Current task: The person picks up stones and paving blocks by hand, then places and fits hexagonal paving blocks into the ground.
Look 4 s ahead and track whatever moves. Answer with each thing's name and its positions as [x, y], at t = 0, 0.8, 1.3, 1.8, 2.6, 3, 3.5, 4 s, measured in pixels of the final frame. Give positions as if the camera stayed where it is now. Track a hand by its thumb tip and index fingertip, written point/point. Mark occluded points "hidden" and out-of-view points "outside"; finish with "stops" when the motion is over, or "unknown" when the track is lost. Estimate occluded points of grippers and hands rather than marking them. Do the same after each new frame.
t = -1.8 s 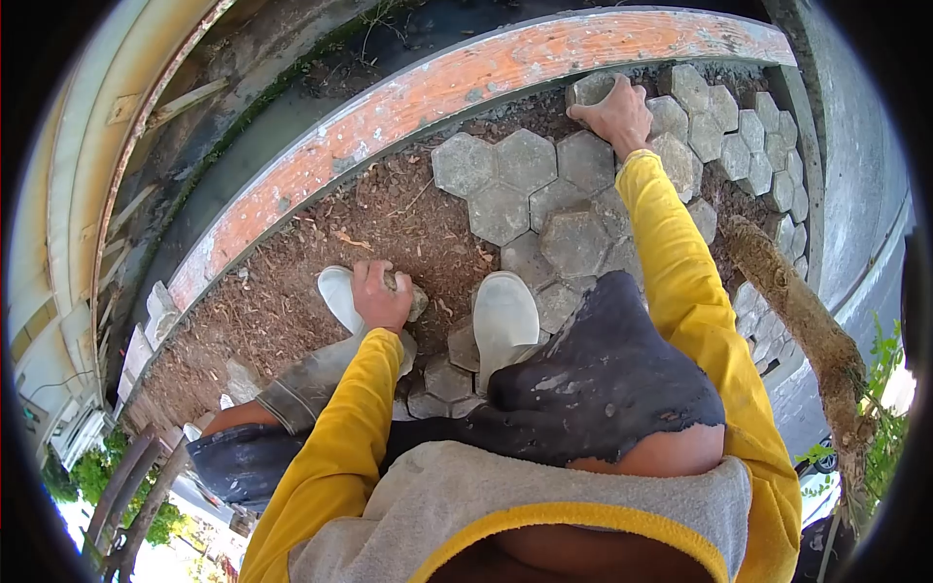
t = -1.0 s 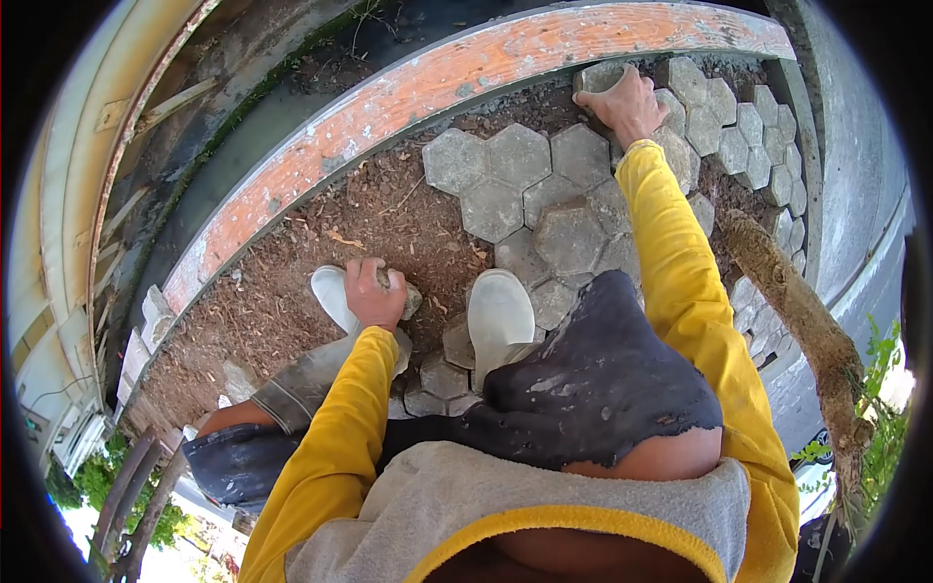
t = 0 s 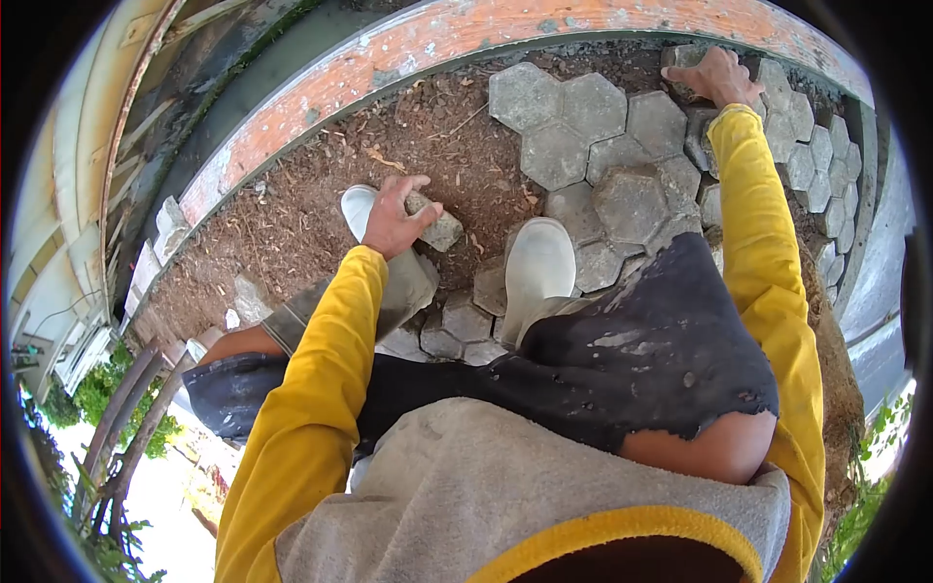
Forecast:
rough pale broken paver: [433, 222] [465, 177] [620, 80] [641, 67] [641, 63] [641, 62] [639, 62] [645, 69]
left hand: [437, 214]/[424, 181] [443, 177]/[444, 161] [608, 64]/[587, 66] [624, 57]/[609, 68] [617, 55]/[606, 63] [618, 58]/[600, 63] [612, 52]/[592, 59] [623, 67]/[604, 69]
right hand: [671, 74]/[711, 58] [561, 172]/[582, 132] [650, 97]/[647, 82] [662, 77]/[674, 71] [668, 73]/[685, 72] [663, 74]/[683, 71] [664, 73]/[684, 74] [673, 82]/[687, 90]

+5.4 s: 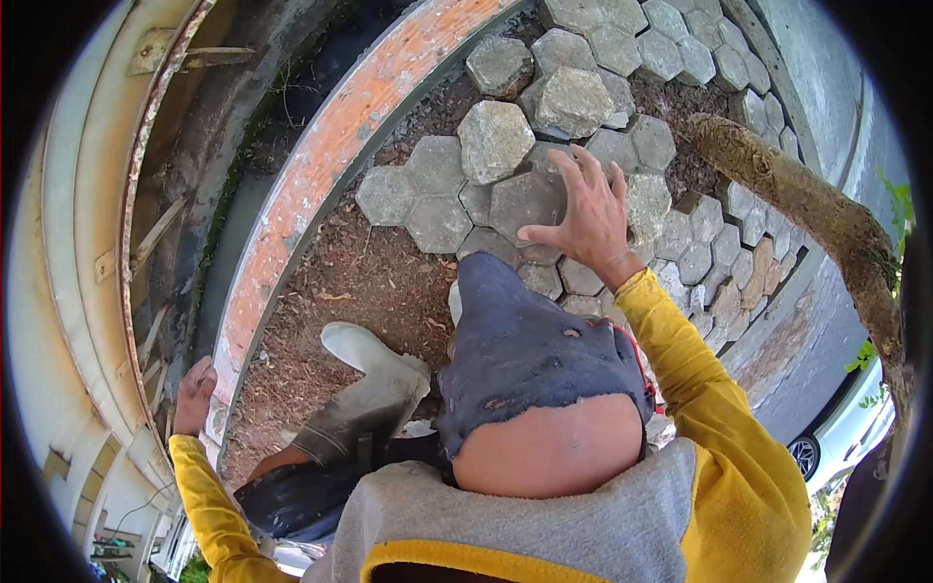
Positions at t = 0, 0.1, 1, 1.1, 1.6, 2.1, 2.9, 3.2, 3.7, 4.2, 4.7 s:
dark double-hexagon paver: [526, 207] [526, 207] [528, 207] [533, 208] [534, 207] [508, 251] [348, 303] [347, 284] [345, 268] [350, 259] [367, 255]
left hand: [214, 373]/[211, 357] [218, 412]/[221, 399] [289, 403]/[320, 422] [300, 396]/[328, 416] [340, 332]/[344, 325] [428, 285]/[427, 266] [329, 326]/[326, 311] [325, 321]/[333, 306] [339, 316]/[348, 296] [351, 302]/[361, 284] [374, 292]/[370, 303]
right hand: [529, 232]/[555, 153] [543, 222]/[578, 146] [546, 237]/[520, 174] [548, 239]/[522, 174] [553, 243]/[525, 173] [535, 266]/[493, 214] [371, 316]/[313, 290] [382, 302]/[345, 254] [382, 285]/[366, 252] [398, 293]/[382, 267] [411, 290]/[400, 266]

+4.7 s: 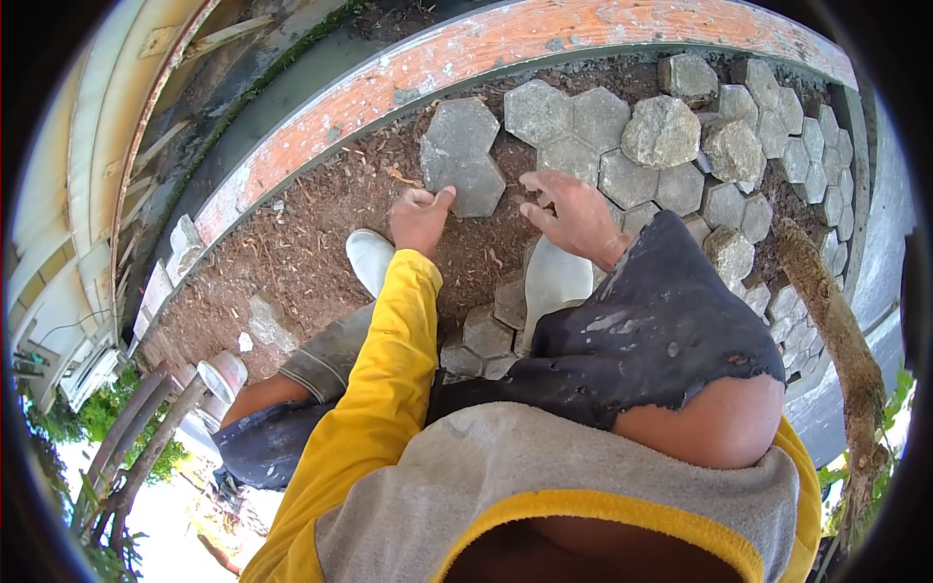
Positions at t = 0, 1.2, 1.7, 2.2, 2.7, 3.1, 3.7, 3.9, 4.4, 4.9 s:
dark double-hexagon paver: [462, 156] [450, 142] [460, 159] [458, 176] [436, 190] [271, 319] [265, 369] stops
grey triple-hexagon paver: [270, 324] [270, 324] [270, 324] [270, 324] [270, 324] [270, 324] [270, 324] [270, 323] [267, 321] [255, 336]
left hand: [464, 194]/[445, 204] [455, 177]/[443, 109] [459, 193]/[459, 125] [442, 195]/[424, 142] [398, 240]/[386, 197] [247, 353]/[230, 342] [291, 354]/[277, 359] [298, 332]/[289, 348] [295, 322]/[286, 342] [255, 352]/[232, 348]

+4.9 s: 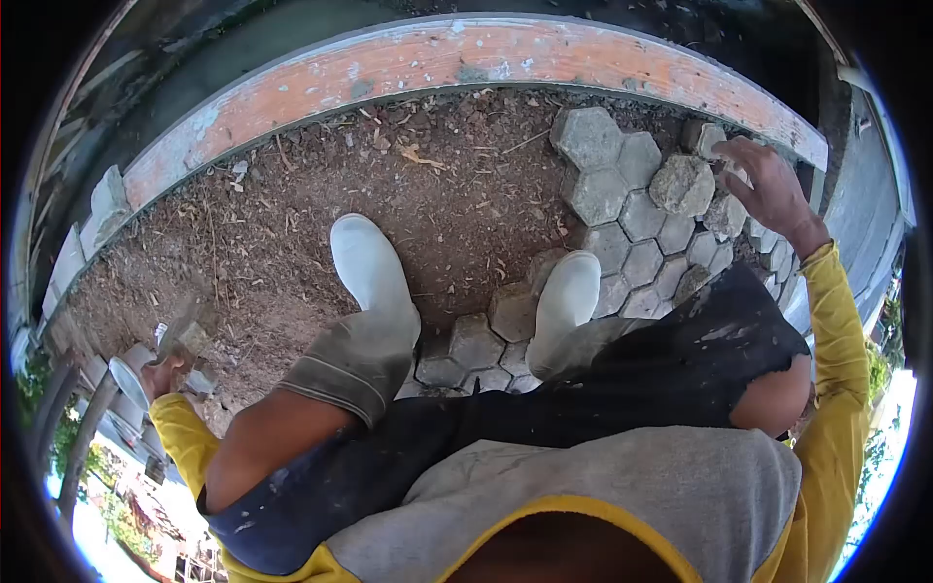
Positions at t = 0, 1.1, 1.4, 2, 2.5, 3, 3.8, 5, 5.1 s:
grey triple-hexagon paver: [187, 335] [532, 251] [523, 248] [503, 223] [490, 211] [513, 222] [541, 205] [543, 195] [537, 196]
left hand: [188, 357]/[158, 350] [452, 269]/[504, 195] [448, 230]/[528, 195] [445, 206]/[503, 172] [501, 256]/[453, 212] [502, 270]/[472, 217] [492, 241]/[501, 171] [505, 240]/[493, 175] [504, 238]/[489, 173]
right hand: [727, 188]/[717, 160] [547, 274]/[514, 252] [540, 270]/[506, 261] [542, 232]/[525, 169] [527, 245]/[518, 179] [536, 258]/[545, 200] [545, 252]/[569, 206] [509, 229]/[502, 174] [510, 219]/[503, 166]

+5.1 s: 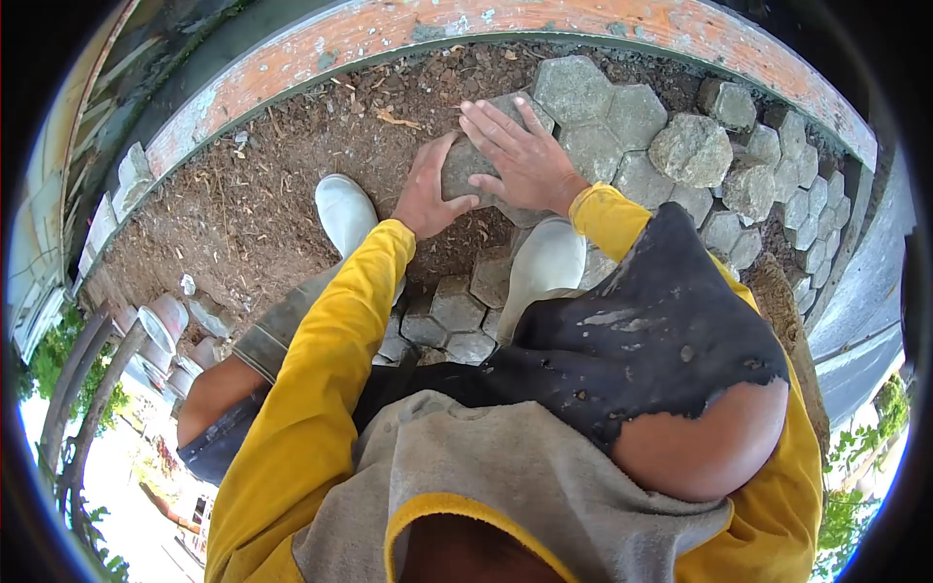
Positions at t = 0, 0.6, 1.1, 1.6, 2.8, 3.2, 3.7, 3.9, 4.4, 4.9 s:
left hand: [474, 198]/[455, 131] [491, 140]/[475, 110] [497, 140]/[477, 109] [498, 138]/[476, 110] [155, 480]/[158, 459] [118, 494]/[124, 472] [134, 441]/[151, 417] [183, 475]/[197, 453] [181, 537]/[194, 513] [445, 90]/[433, 94]
right hand: [471, 178]/[459, 122] [498, 149]/[495, 104] [506, 148]/[499, 110] [500, 148]/[496, 109] [559, 485]/[549, 472] [626, 490]/[606, 467] [684, 447]/[662, 429] [728, 335]/[702, 326] [673, 236]/[659, 231] [693, 145]/[702, 186]

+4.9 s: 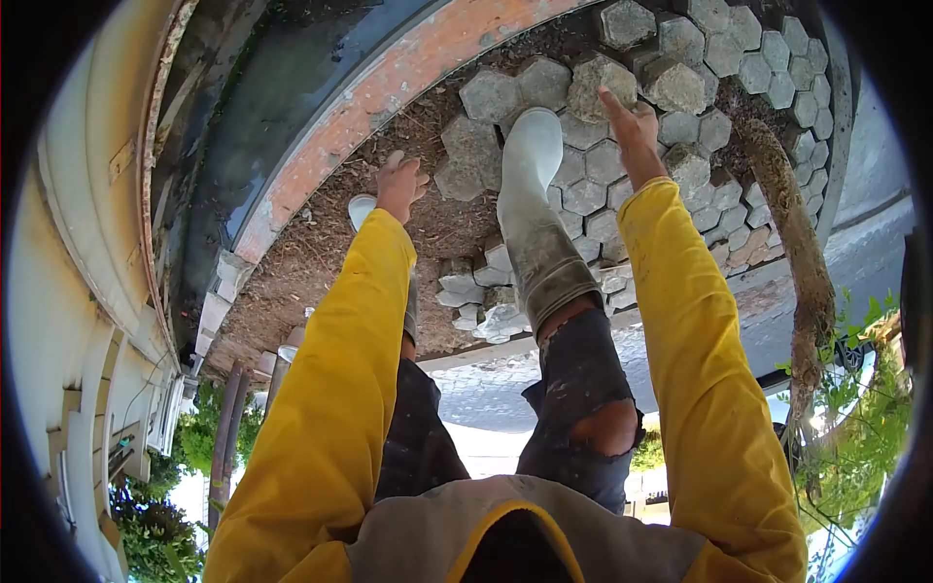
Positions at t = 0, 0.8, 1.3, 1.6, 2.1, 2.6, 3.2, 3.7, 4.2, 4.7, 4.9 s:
rough pale broken paver: [601, 87] [558, 92] [418, 143] [415, 138] [409, 133] [409, 136] [418, 123] stops
left hand: [412, 153]/[409, 150] [418, 248]/[427, 251] [422, 153]/[419, 136] [423, 146]/[420, 133] [421, 140]/[410, 125] [418, 146]/[415, 134] [412, 134]/[419, 131] [426, 140]/[419, 145] [417, 125]/[417, 149] stops
right hand: [595, 90]/[634, 103] [543, 116]/[589, 81] [441, 140]/[395, 122] [436, 136]/[395, 119] [434, 131]/[396, 113] [421, 141]/[389, 122] [423, 143]/[433, 111] [415, 134]/[452, 109] [416, 124]/[444, 105] stops

